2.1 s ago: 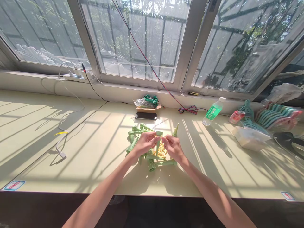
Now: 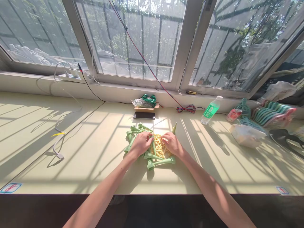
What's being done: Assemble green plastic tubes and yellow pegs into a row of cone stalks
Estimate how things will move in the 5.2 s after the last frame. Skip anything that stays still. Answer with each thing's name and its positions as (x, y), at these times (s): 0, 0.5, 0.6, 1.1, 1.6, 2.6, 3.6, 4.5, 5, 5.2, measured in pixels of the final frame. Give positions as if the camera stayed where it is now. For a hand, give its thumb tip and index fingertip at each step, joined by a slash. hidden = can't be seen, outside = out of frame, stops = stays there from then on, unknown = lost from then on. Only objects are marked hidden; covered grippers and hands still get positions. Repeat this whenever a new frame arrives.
green plastic cone tube: (153, 145) (153, 144) (153, 144) (153, 145) (153, 146) (153, 144) (152, 138) stops
small yellow peg: hidden hidden (162, 139) (161, 136) (159, 136) (161, 135) (163, 133) (159, 135) stops
left hand: (154, 138)/(154, 137) (153, 134)/(153, 136) (153, 134)/(153, 135) (158, 139)/(158, 138) (158, 138)/(160, 139) (154, 133)/(154, 135) (152, 129)/(151, 129) (157, 132)/(155, 129) (158, 135)/(155, 129) (160, 138)/(156, 129)
right hand: (163, 139)/(159, 140) (164, 140)/(162, 141) (164, 140)/(162, 141) (165, 133)/(163, 133) (162, 136)/(160, 137) (163, 135)/(160, 136) (165, 133)/(162, 134) (162, 136)/(160, 136) stops

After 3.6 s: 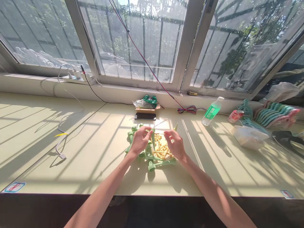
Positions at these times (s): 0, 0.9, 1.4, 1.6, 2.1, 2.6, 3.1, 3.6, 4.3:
left hand: (153, 130)/(153, 130) (158, 133)/(156, 130) (160, 136)/(157, 130) (161, 139)/(158, 130) (160, 140)/(159, 132) (160, 140)/(159, 131) (160, 139)/(158, 130) (161, 140)/(160, 133) (160, 140)/(160, 132)
right hand: (166, 134)/(163, 135) (163, 137)/(161, 137) (163, 137)/(161, 136) (164, 136)/(162, 136) (165, 135)/(164, 142) (163, 137)/(161, 139) (162, 138)/(161, 135) (164, 135)/(164, 144) (164, 136)/(165, 144)

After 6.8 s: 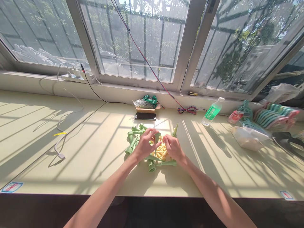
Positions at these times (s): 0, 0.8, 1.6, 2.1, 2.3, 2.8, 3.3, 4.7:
green plastic cone tube: (157, 139) (161, 144) (166, 133) (170, 134) (171, 135) (171, 134) (171, 134) (172, 130)
left hand: (160, 142)/(161, 134) (160, 136)/(159, 135) (156, 132)/(156, 135) (151, 133)/(151, 134) (150, 134)/(151, 134) (154, 137)/(154, 139) (154, 136)/(154, 137) (159, 139)/(160, 129)
right hand: (164, 137)/(166, 144) (166, 134)/(167, 143) (169, 131)/(170, 133) (172, 131)/(172, 133) (173, 131)/(172, 132) (172, 130)/(172, 127) (173, 130)/(172, 131) (164, 136)/(165, 132)

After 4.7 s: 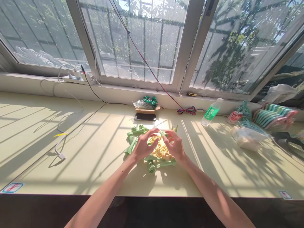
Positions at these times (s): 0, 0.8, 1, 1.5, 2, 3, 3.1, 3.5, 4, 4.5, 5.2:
green plastic cone tube: (161, 134) (153, 130) (151, 128) (152, 128) (155, 130) (153, 129) (154, 129) (156, 131) (155, 131) (156, 132) (158, 135)
small yellow peg: hidden hidden hidden hidden (161, 146) (163, 134) (162, 134) (162, 136) (161, 136) (160, 137) hidden
left hand: (158, 139)/(160, 129) (157, 132)/(154, 134) (154, 130)/(152, 132) (156, 132)/(154, 132) (157, 135)/(157, 133) (157, 133)/(154, 134) (157, 134)/(155, 134) (160, 137)/(156, 136) (160, 137)/(156, 137) (160, 137)/(157, 137) (159, 139)/(158, 139)
right hand: (164, 136)/(164, 133) (160, 140)/(159, 136) (164, 135)/(162, 135) (161, 146)/(161, 146) (162, 147)/(163, 147) (165, 136)/(164, 137) (165, 136)/(164, 137) (165, 136)/(164, 137) (164, 136)/(163, 135) (163, 138)/(160, 136) (164, 137)/(165, 145)

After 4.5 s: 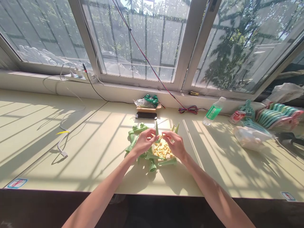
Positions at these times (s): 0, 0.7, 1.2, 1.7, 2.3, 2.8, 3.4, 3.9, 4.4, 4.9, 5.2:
green plastic cone tube: (157, 130) (159, 134) (156, 129) (161, 135) (157, 130) (160, 132) (156, 129) (161, 134) (157, 130) (160, 132) (157, 130)
right hand: (164, 137)/(161, 134) (165, 135)/(166, 144) (161, 139)/(160, 136) (164, 136)/(168, 145) (164, 137)/(161, 135) (165, 137)/(163, 142) (161, 139)/(159, 136) (165, 136)/(168, 145) (163, 138)/(160, 135) (164, 137)/(165, 145) (161, 139)/(161, 136)

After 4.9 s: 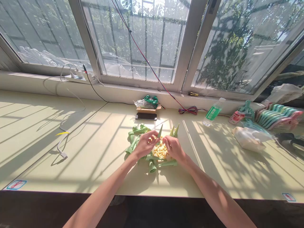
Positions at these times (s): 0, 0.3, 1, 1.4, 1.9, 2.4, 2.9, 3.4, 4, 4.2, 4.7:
right hand: (164, 138)/(165, 146) (161, 139)/(161, 137) (165, 137)/(167, 145) (162, 138)/(162, 136) (163, 139)/(160, 138) (164, 138)/(165, 145) (162, 140)/(160, 138) (164, 136)/(167, 146) (163, 138)/(159, 137) (163, 138)/(160, 139) (165, 137)/(164, 143)

